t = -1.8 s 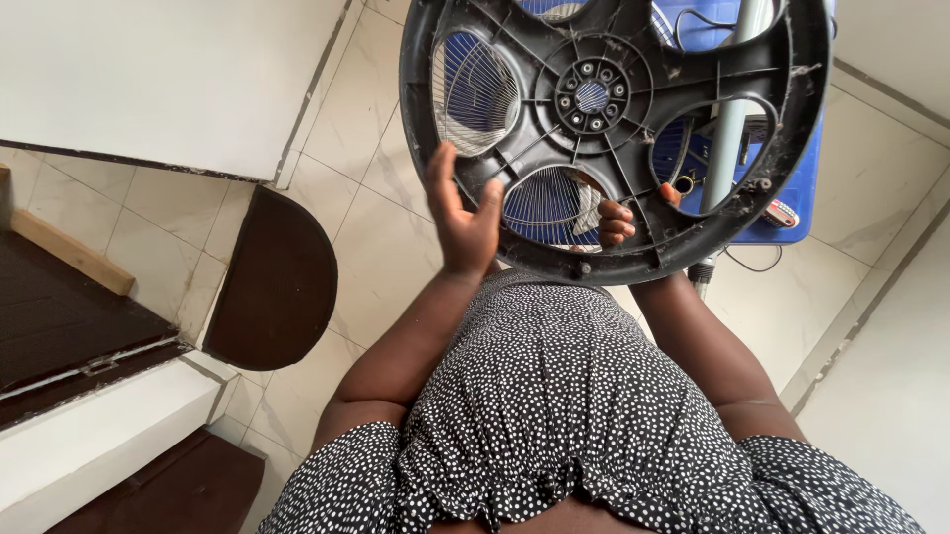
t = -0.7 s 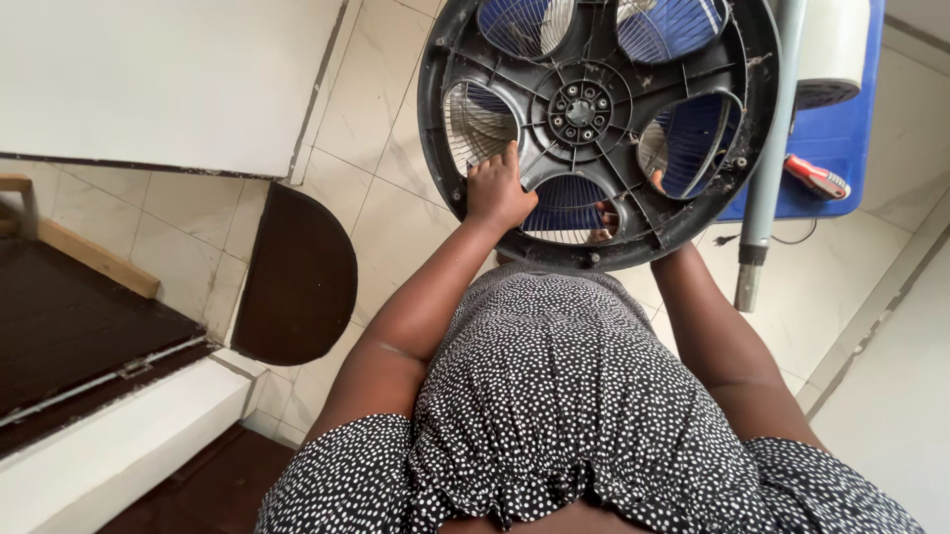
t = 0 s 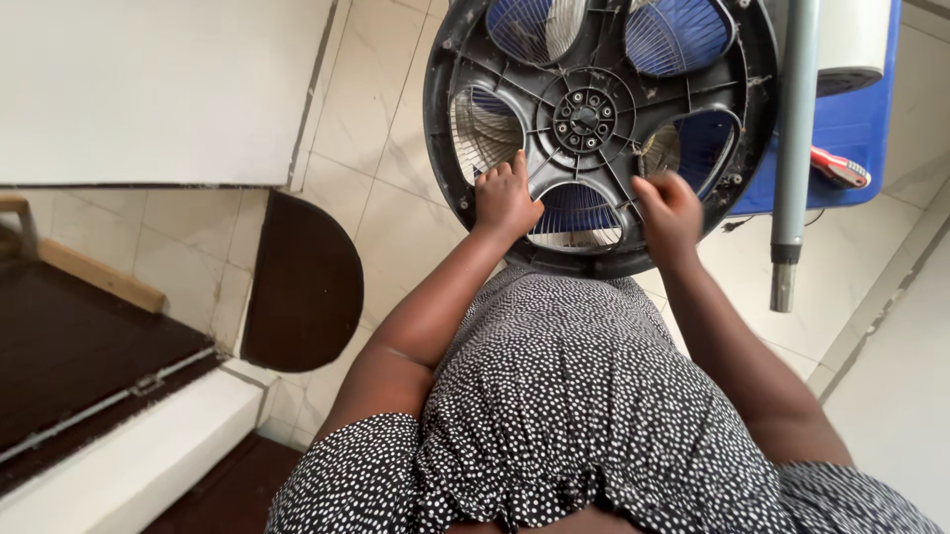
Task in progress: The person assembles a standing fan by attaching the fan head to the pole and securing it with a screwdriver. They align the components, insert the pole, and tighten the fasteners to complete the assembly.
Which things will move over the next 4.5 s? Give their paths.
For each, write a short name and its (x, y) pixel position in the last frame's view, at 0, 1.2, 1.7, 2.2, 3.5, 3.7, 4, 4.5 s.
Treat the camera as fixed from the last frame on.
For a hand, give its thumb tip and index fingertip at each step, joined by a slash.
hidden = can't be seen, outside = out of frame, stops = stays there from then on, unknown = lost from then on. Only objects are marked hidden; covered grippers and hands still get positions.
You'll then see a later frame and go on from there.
right hand: (638, 184)/(643, 192) (561, 133)/(556, 129) (561, 132)/(567, 131) (556, 136)/(565, 134) (560, 140)/(560, 137) (567, 142)/(561, 136) (564, 137)/(563, 136) (557, 130)/(557, 132)

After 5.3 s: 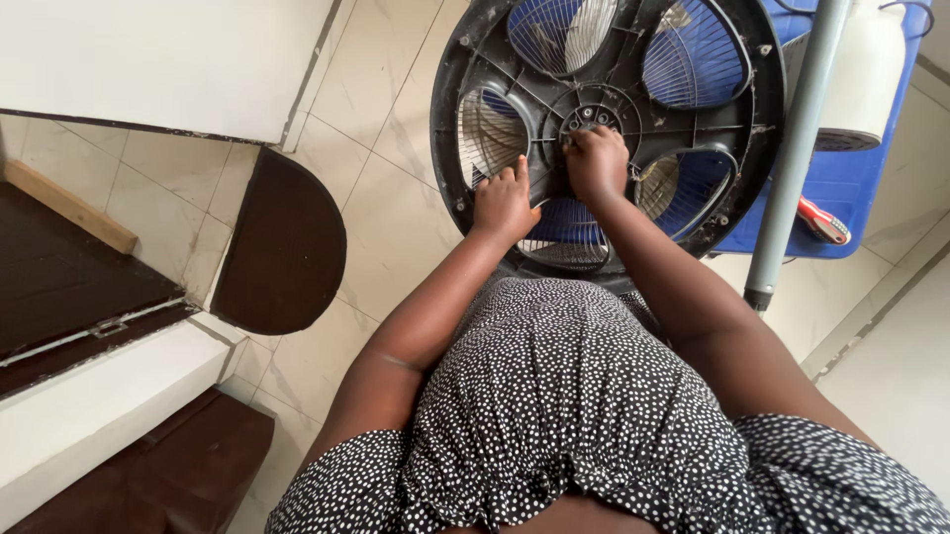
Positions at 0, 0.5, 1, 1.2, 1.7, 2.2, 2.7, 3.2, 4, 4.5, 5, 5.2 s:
round black fan base: (594, 131) (587, 136) (585, 138) (585, 139) (590, 132) (608, 61) (702, 78) (656, 60) (609, 97) stops
left hand: (538, 211)/(519, 155) (557, 273)/(563, 220) (533, 300)/(572, 255) (534, 291)/(572, 257) (541, 265)/(554, 257) (560, 218)/(574, 195) (596, 244)/(605, 188) (527, 222)/(540, 171) (472, 159)/(443, 150) (473, 157)/(460, 146) (479, 161)/(469, 153) (481, 162)/(469, 155)
right hand: (568, 145)/(571, 134) (669, 217)/(713, 200) (701, 232)/(711, 228) (708, 235)/(697, 225) (721, 231)/(700, 225) (828, 143)/(795, 118) (774, 48)/(751, 7) (800, 55)/(771, 16) (621, 102)/(697, 69) (615, 104)/(696, 75) (615, 105)/(699, 81) (625, 99)/(700, 79)

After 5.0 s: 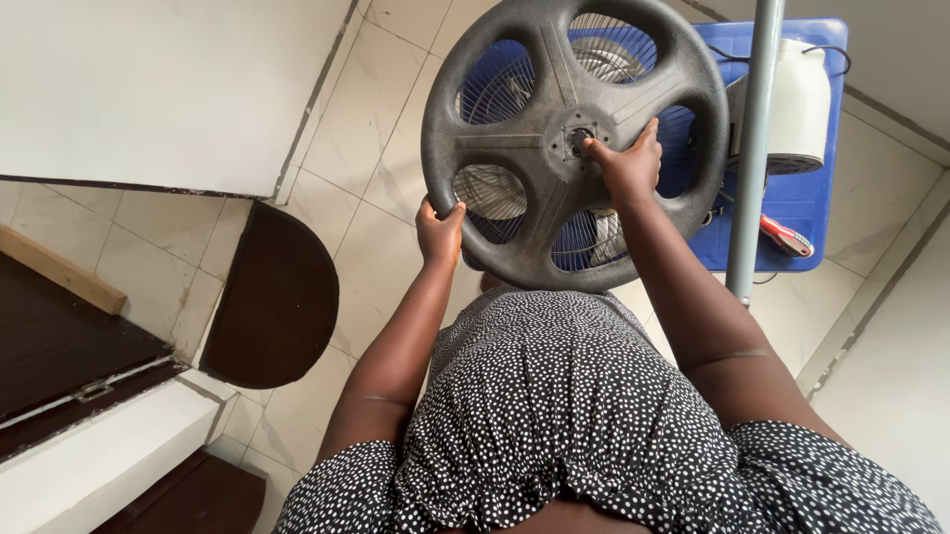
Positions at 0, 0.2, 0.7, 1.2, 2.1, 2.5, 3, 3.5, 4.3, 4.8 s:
left hand: (463, 204)/(453, 198) (465, 205)/(453, 199) (516, 205)/(475, 156) (566, 251)/(546, 180) (641, 292)/(612, 225) (648, 297)/(621, 229) (603, 279)/(576, 206) (548, 257)/(520, 182) (569, 226)/(537, 148) (621, 212)/(605, 128)
right hand: (585, 146)/(659, 120) (594, 140)/(660, 119) (590, 184)/(648, 139) (598, 240)/(654, 194) (703, 284)/(761, 234) (707, 288)/(763, 240) (661, 264)/(718, 217) (606, 245)/(663, 198) (629, 206)/(685, 155) (658, 188)/(718, 141)

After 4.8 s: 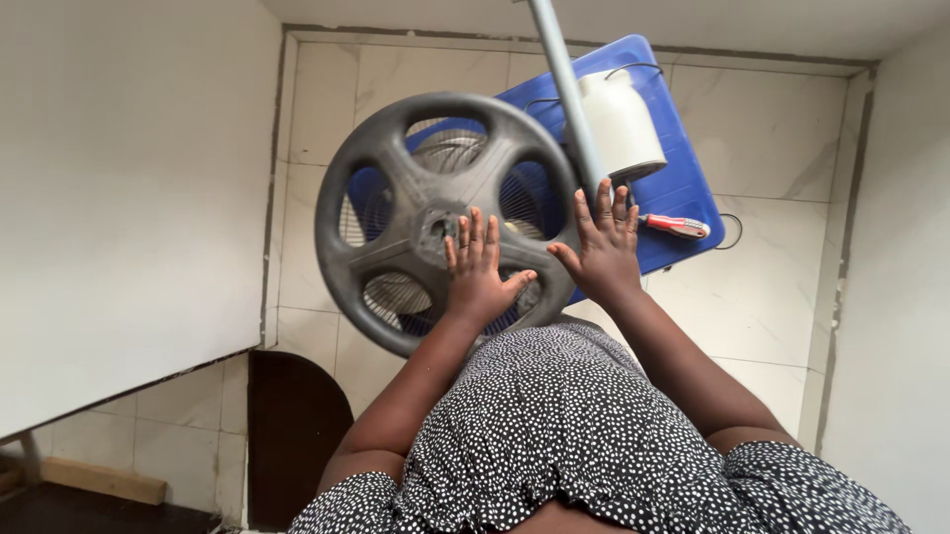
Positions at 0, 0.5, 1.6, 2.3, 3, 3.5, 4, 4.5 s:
left hand: (532, 274)/(488, 216) (540, 259)/(503, 197) (529, 257)/(484, 200) (540, 266)/(483, 221) (542, 279)/(482, 239) (524, 297)/(496, 262) (617, 292)/(615, 244) (676, 248)/(691, 202)
right hand: (550, 247)/(582, 192) (551, 236)/(584, 185) (551, 236)/(580, 181) (562, 243)/(578, 184) (556, 261)/(567, 199) (557, 280)/(563, 248) (664, 265)/(711, 223) (672, 253)/(705, 206)

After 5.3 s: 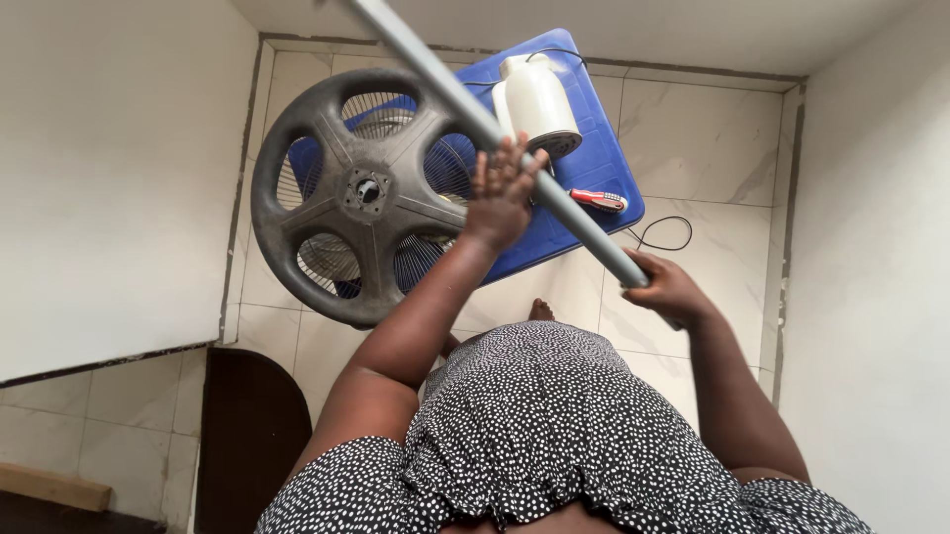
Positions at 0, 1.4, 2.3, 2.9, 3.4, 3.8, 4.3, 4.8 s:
grey metal fan pole: (482, 126) (341, 224) (277, 214) (273, 162) (258, 123) (266, 130) (268, 137) (269, 141)
left hand: (522, 186)/(544, 152) (392, 263)/(371, 216) (358, 263)/(347, 230) (376, 184)/(353, 155) (350, 164)/(323, 140) (344, 182)/(328, 152) (367, 178)/(336, 150) (370, 181)/(335, 153)
right hand: (625, 296)/(621, 251) (446, 197)/(445, 171) (345, 218)/(341, 180) (326, 161)/(329, 118) (283, 137)/(285, 93) (280, 138)/(289, 96) (279, 150)/(286, 101) (285, 153)/(292, 107)

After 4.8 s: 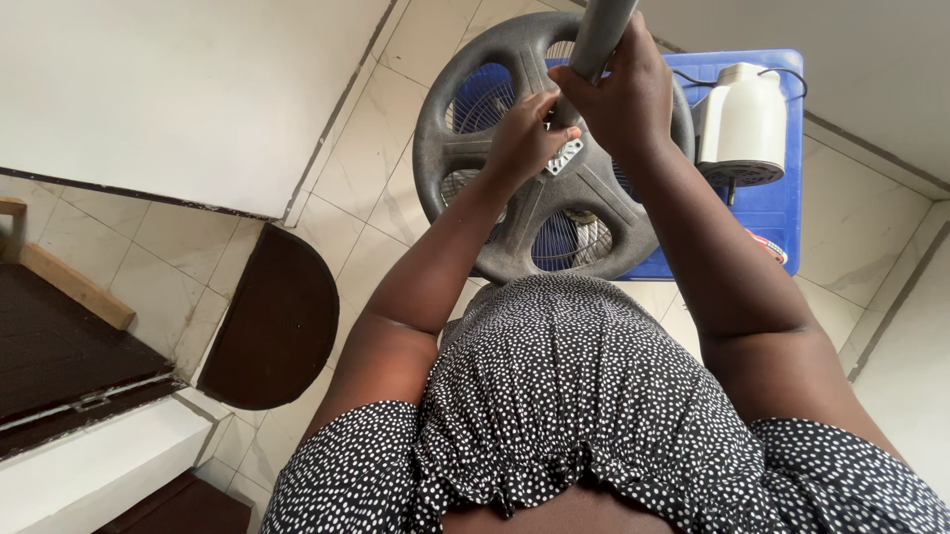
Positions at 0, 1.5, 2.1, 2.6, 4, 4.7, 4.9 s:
left hand: (582, 134)/(558, 89) (579, 137)/(562, 122) (576, 132)/(561, 117) (579, 131)/(564, 113) (578, 125)/(565, 90) (577, 125)/(560, 90) (576, 125)/(557, 89)

